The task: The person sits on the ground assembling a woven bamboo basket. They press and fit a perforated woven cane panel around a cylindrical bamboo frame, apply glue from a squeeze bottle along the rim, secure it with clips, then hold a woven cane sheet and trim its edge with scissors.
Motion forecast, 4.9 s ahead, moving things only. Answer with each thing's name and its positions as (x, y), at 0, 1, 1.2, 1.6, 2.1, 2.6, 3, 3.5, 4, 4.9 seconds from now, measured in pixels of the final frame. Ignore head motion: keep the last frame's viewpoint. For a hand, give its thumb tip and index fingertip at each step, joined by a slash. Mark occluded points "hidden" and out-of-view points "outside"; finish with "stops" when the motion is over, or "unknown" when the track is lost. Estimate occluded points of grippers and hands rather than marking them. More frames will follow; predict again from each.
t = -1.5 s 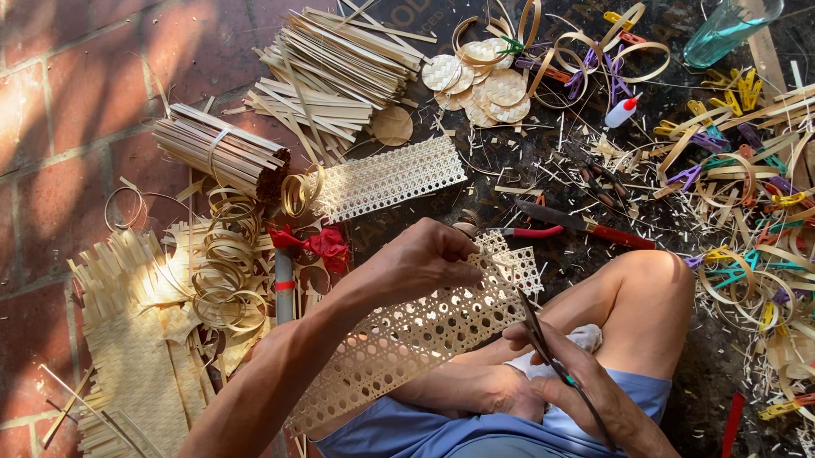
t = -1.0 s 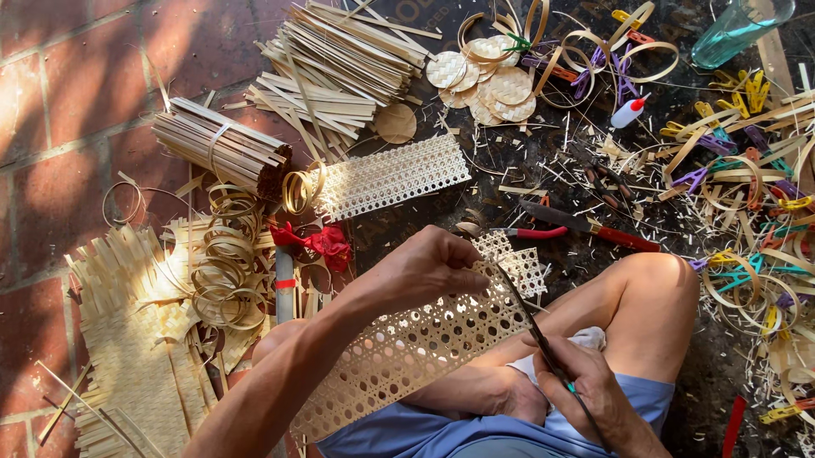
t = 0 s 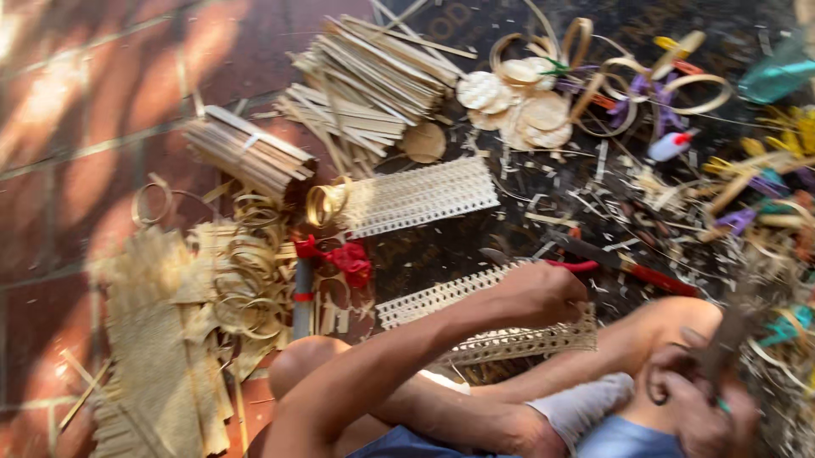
large metal scissors: (723, 350) (529, 305) (513, 268) (565, 325) (582, 415) (574, 405) (579, 415) (574, 410) (571, 398) (659, 391)
perforated woven cane sheet: (509, 341) (474, 315) (474, 315) (474, 315) (474, 315) (474, 315) (474, 315) (474, 315) (474, 315) hidden
perforated woven cane sheet: (418, 196) (314, 284) (424, 355) (438, 385) (420, 402) (422, 407) (425, 409) (419, 423) (436, 443) (466, 311)
left hand: (578, 315)/(574, 311) (369, 261)/(369, 239) (426, 327)/(438, 311) (480, 341)/(488, 329) (503, 362)/(523, 343) (502, 370)/(519, 357) (505, 370)/(517, 360) (508, 385)/(520, 375) (521, 416)/(525, 412) (458, 220)/(449, 161)
right hand: (668, 375)/(668, 344) (529, 326)/(508, 317) (505, 282)/(493, 283) (523, 367)/(526, 328) outside/(570, 386) (562, 444)/(552, 402) outside/(573, 386) (567, 432)/(555, 407) (569, 440)/(557, 420) (633, 420)/(645, 386)

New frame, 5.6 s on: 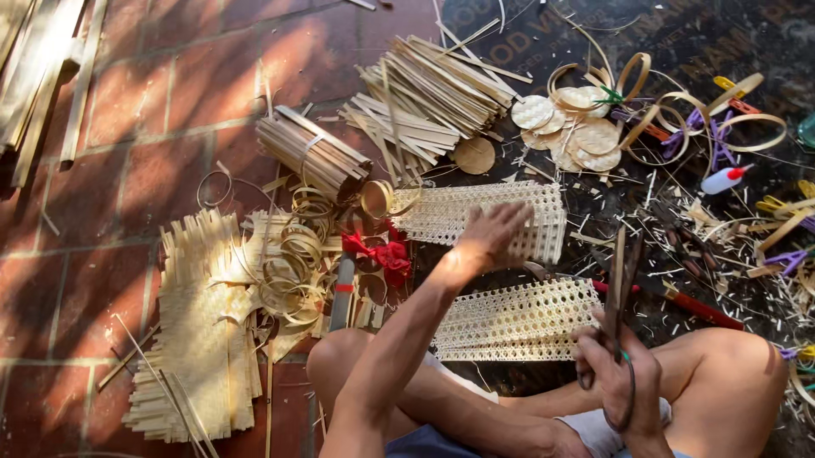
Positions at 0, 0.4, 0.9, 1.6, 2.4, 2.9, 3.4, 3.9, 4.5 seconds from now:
large metal scissors: (614, 318) (629, 359) (577, 276) (641, 421) (593, 424) (596, 422) (720, 397) (705, 395) (629, 394)
perforated woven cane sheet: (478, 216) (332, 190) (476, 288) (502, 367) (478, 392) (487, 407) (551, 361) (517, 324) (517, 324)
stack of perforated woven cane sheets: hidden (470, 201) (470, 201) (470, 201) (470, 201) (470, 201) (470, 201) (477, 199) (484, 214)
left hand: (520, 256)/(528, 203) (255, 156)/(235, 158) (385, 287)/(427, 292) (538, 331)/(549, 311) (528, 366)/(556, 342) (544, 387)/(567, 367) (596, 360)/(616, 329) (419, 239)/(414, 198) (444, 236)/(435, 226)
right hand: (588, 345)/(595, 314) (596, 388)/(607, 362) (537, 307)/(556, 273) (613, 446)/(616, 381) outside/(579, 431) (591, 448)/(578, 414) (685, 431)/(681, 408) (668, 427)/(674, 399) (610, 425)/(614, 399)

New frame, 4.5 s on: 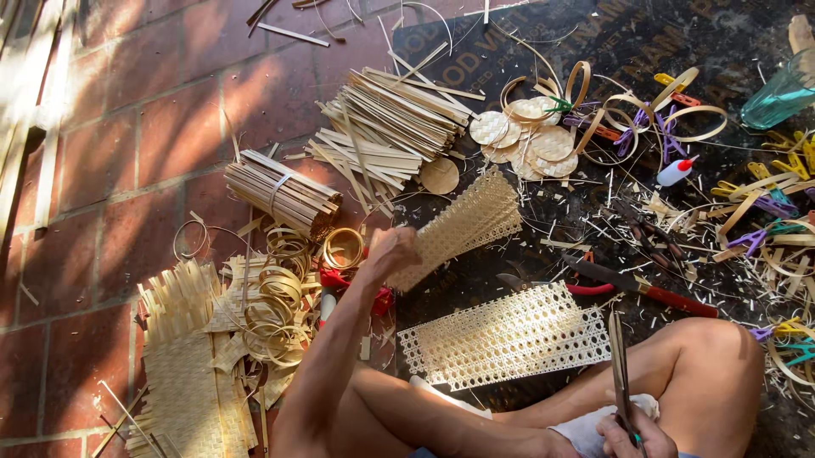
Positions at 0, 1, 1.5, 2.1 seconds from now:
large metal scissors: (621, 388) (496, 381) (506, 394) outside
stack of perforated woven cane sheets: (452, 229) outside outside outside
left hand: (420, 254)/(410, 246) (442, 457)/(399, 414) outside/(447, 427) (489, 431)/(503, 404)
right hand: (606, 422)/(607, 395) (487, 415)/(482, 375) (502, 400)/(491, 395) outside/(551, 457)

